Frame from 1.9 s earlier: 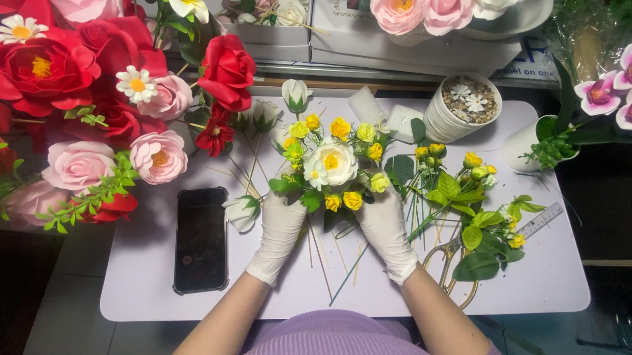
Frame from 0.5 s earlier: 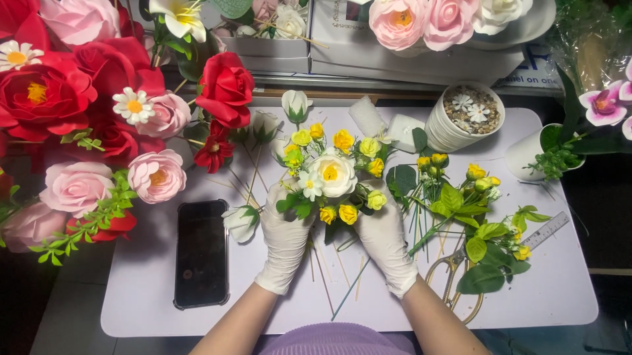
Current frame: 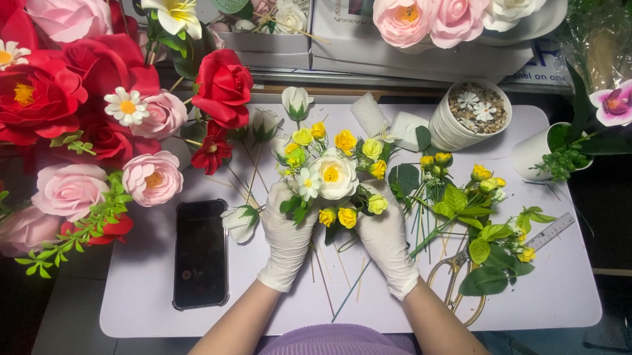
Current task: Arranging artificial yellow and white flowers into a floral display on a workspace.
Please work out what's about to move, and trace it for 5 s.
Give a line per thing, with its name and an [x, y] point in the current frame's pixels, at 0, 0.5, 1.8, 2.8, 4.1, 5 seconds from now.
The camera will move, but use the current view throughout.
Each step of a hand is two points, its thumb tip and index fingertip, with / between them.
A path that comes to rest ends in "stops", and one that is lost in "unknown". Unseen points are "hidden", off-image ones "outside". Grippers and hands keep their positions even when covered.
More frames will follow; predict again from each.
small white daisy sprig with lobed leaves: [307, 183] [289, 173] [291, 189] [314, 185] stops
small light green succulent sprig: hidden hidden hidden hidden [382, 243] [332, 254]
left hand: [310, 196]/[298, 190] [308, 187]/[292, 180] [321, 193]/[302, 191] [327, 249]/[316, 224] [347, 269]/[350, 259] [333, 263]/[332, 247]
right hand: [346, 203]/[357, 186] [348, 204]/[355, 187] [345, 212]/[354, 188] [463, 228]/[459, 221] [392, 255]/[392, 245] [341, 269]/[345, 259]

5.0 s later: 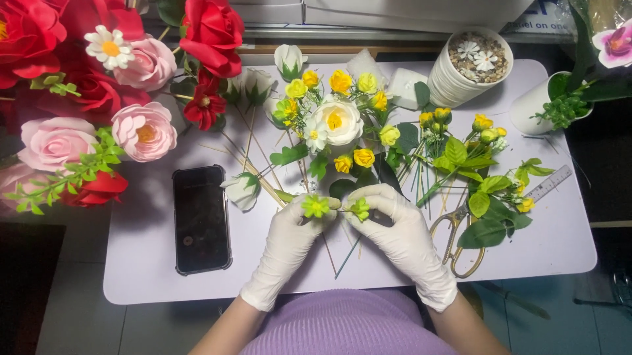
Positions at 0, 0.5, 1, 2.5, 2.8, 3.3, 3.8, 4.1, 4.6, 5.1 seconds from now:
small light green succulent sprig: [334, 207] [336, 205] [348, 207] [334, 205] [341, 210] [343, 225] [327, 207] [381, 230] [353, 232] [353, 232]
white daisy with orange center: [397, 236] [397, 236] hidden [410, 215] [393, 217] [381, 210] [415, 188] [453, 164] [450, 167] [448, 171]
left hand: [335, 217]/[333, 201] [327, 218]/[331, 207] [336, 220]/[341, 211] [333, 219]/[336, 209] [338, 219]/[342, 214] [342, 222]/[347, 210] [355, 218]/[358, 209] [360, 212]/[363, 200] [360, 218]/[354, 201] [334, 213]/[332, 193]
right hand: [343, 220]/[347, 209] [426, 207]/[425, 202] [401, 218]/[399, 224] [385, 207]/[379, 211] [373, 212]/[373, 211] [373, 213]/[372, 201] [399, 190]/[387, 200] [440, 168]/[421, 178] [401, 177]/[397, 172] [426, 168]/[417, 166]

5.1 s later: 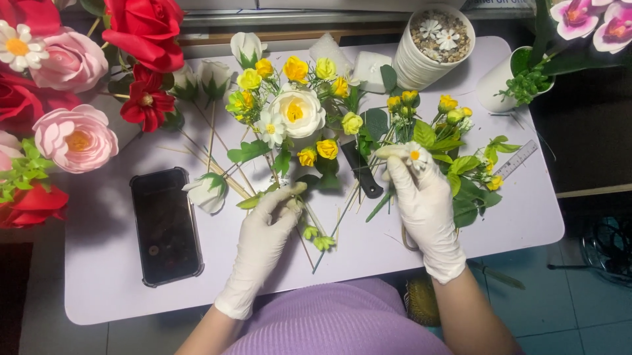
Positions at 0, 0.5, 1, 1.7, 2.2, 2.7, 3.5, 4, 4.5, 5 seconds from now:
white daisy with orange center: [415, 156] [382, 167] [376, 167] [368, 168] [366, 167] [352, 183] [325, 204] [317, 208] [321, 206] [322, 206]
left hand: [303, 208]/[300, 188] [304, 210]/[304, 190] [331, 225]/[332, 209] [329, 229]/[329, 214] [332, 232]/[333, 218] [256, 226]/[251, 216] [288, 218]/[285, 208] [305, 222]/[303, 211] [319, 223]/[321, 211] [343, 233]/[332, 229]
right hand: [390, 155]/[382, 154] [364, 184]/[349, 180] [350, 191]/[343, 175] [362, 178]/[352, 174] [362, 175]/[354, 172] [351, 195]/[353, 185] [328, 212]/[328, 205] [337, 208]/[336, 201] [410, 181]/[409, 175] [404, 187]/[403, 180]

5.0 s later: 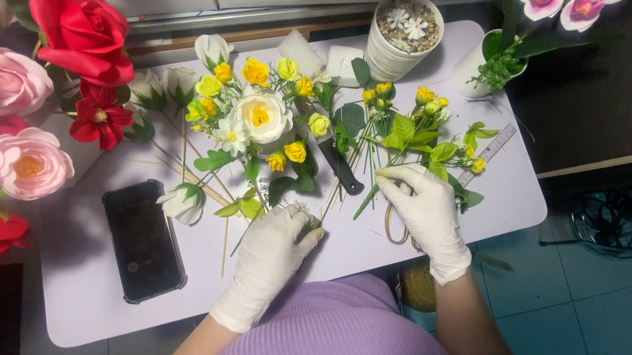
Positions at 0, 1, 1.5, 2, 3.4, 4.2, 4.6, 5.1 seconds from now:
white daisy with orange center: [297, 209] [288, 197] stops
yellow flower bunch with light green leaves and thick stem: [409, 134] [409, 134] [409, 134] [409, 134] [430, 112] [419, 118] stops
left hand: [322, 234]/[311, 231] [305, 228]/[295, 228] [313, 228]/[311, 223] [319, 221]/[311, 220] [339, 163]/[330, 166] [342, 141]/[342, 141] [348, 115]/[351, 100] [333, 137]/[334, 137]
right hand: [379, 183]/[378, 176] [392, 182]/[393, 183] [403, 170]/[402, 164] [381, 156]/[392, 161] [425, 140]/[424, 143] [414, 143]/[412, 146] stops

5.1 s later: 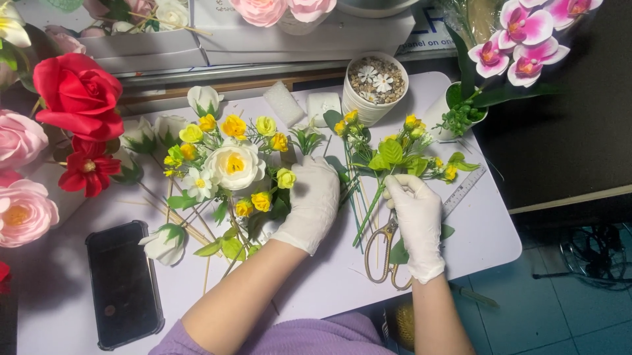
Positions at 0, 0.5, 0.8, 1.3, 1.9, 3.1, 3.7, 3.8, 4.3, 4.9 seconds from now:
bright green lobed leaf sprig: hidden [317, 231] [293, 242] stops
long green wire stem: hidden hidden hidden hidden hidden hidden hidden hidden [267, 289] [297, 255]
short wooden stick: hidden hidden hidden hidden hidden [273, 249] [290, 236] [290, 240] hidden hidden
left hand: [316, 175]/[317, 175] [306, 250]/[296, 251] [278, 273]/[266, 278] [284, 265]/[270, 273] [285, 274]/[273, 279] [269, 265]/[272, 258] [267, 274]/[267, 260] [271, 272]/[273, 258] [246, 254]/[241, 231] [296, 283]/[285, 274]
right hand: [388, 179]/[387, 181] [381, 182]/[383, 181] [336, 218]/[332, 212] [310, 192]/[323, 187] [317, 188]/[313, 192] [279, 245]/[280, 231] [301, 220]/[298, 209] [299, 220]/[297, 207] [342, 214]/[334, 205] [329, 203]/[322, 196]

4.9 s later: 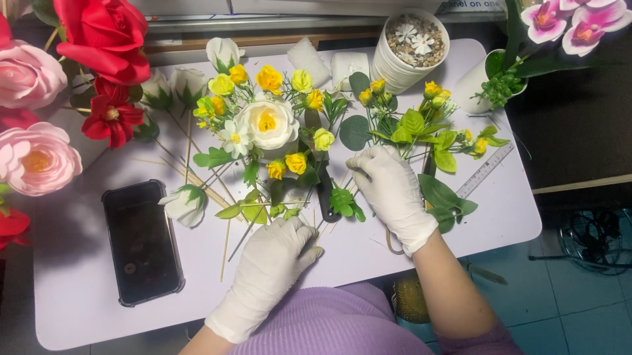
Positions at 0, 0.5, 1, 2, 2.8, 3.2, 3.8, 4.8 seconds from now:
long green wire stem: [321, 223] hidden hidden hidden hidden [303, 260] stops
long wooden skewer: hidden hidden [339, 211] [339, 211] [338, 219] [356, 201] [379, 177] [349, 214]
left hand: [320, 250]/[308, 241] [316, 243]/[302, 243] [311, 239]/[301, 242] [310, 232]/[302, 237] [306, 236]/[298, 238] [298, 234]/[294, 229] [334, 242]/[334, 217] [304, 233]/[315, 221]
right hand: [355, 171]/[348, 164] [334, 175]/[331, 164] [375, 155]/[362, 150] [352, 198]/[347, 192] [351, 184]/[355, 185] [383, 152]/[379, 142] [376, 160]/[373, 161] [465, 165]/[458, 160]

